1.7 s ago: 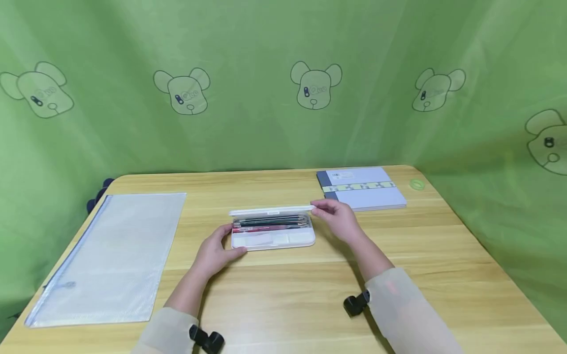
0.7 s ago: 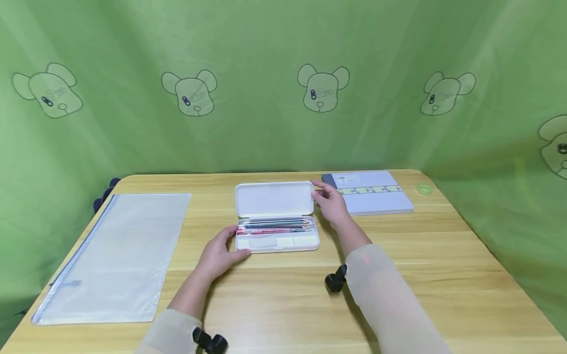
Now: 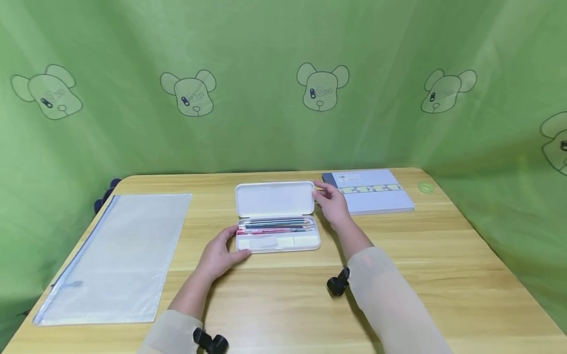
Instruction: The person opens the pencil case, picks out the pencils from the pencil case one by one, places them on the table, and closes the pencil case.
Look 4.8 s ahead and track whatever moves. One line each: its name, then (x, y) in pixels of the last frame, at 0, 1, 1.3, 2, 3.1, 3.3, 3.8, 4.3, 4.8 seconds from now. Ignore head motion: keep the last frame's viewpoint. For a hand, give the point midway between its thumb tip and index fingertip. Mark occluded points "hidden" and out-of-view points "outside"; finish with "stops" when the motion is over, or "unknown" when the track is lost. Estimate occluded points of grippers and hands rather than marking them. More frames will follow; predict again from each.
teal green pencil: (276, 224) (276, 224) (276, 225) (277, 225) (333, 221) (351, 224) (367, 229) stops
right hand: (327, 187) (313, 222) (312, 223) (311, 224) (364, 222) (386, 226) (401, 228) (399, 228) (395, 223)

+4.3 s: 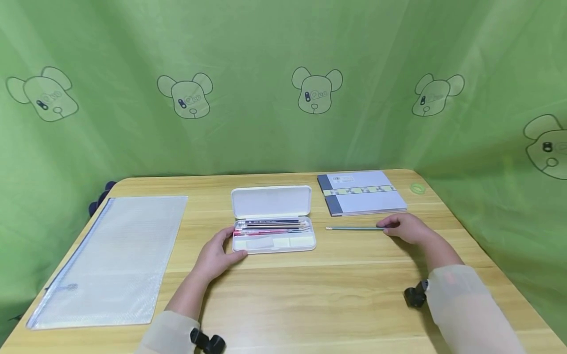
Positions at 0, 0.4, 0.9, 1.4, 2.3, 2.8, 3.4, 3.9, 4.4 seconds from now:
black patterned pencil: (272, 227) (272, 227) (272, 227) (272, 227) (272, 227) (272, 227) (273, 226) (275, 224) (296, 219)
right hand: (392, 228) (388, 223) (366, 216) (331, 220) (308, 225) (308, 225) (307, 225) (311, 222) (336, 220)

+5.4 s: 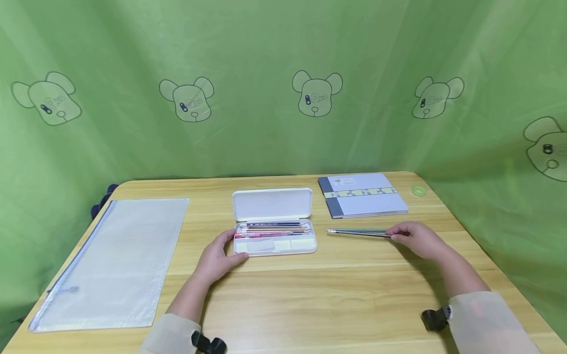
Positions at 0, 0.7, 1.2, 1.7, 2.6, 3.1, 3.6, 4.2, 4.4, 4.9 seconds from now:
yellow pencil: (273, 227) (273, 227) (273, 227) (273, 227) (273, 227) (273, 227) (273, 228) (273, 228) (276, 228) (291, 224)
right hand: (400, 235) (399, 238) (397, 236) (373, 226) (319, 225) (313, 226) (312, 228) (311, 226) (312, 226) (327, 225)

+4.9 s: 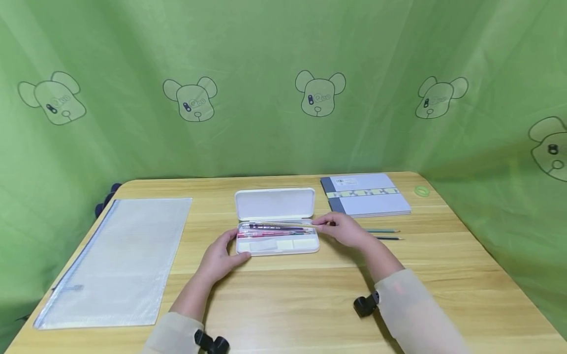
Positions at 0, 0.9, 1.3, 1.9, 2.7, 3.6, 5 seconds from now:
yellow pencil: (293, 224) (350, 230) (366, 237) (369, 244) stops
right hand: (329, 225) (388, 231) (404, 238) (406, 244) (402, 241) (349, 223) (311, 228)

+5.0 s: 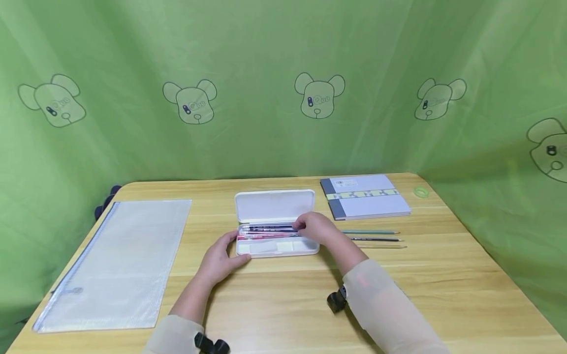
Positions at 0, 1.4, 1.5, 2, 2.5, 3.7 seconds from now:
black patterned pencil: (276, 229) (300, 225) (307, 225) (342, 228) (367, 241) (372, 253)
right hand: (311, 229) (335, 225) (341, 226) (375, 231) (401, 242) (406, 254)

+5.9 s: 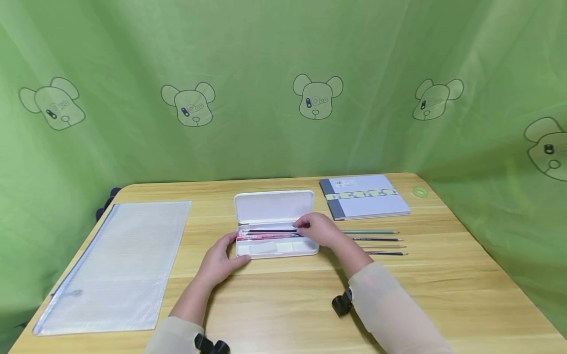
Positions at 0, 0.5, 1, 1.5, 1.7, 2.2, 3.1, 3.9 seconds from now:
dark navy pencil: (276, 231) (275, 232) (276, 231) (276, 229) (278, 228) (293, 226) (353, 237) (371, 255)
right hand: (310, 228) (309, 228) (308, 230) (309, 229) (310, 228) (326, 228) (385, 240) (405, 257)

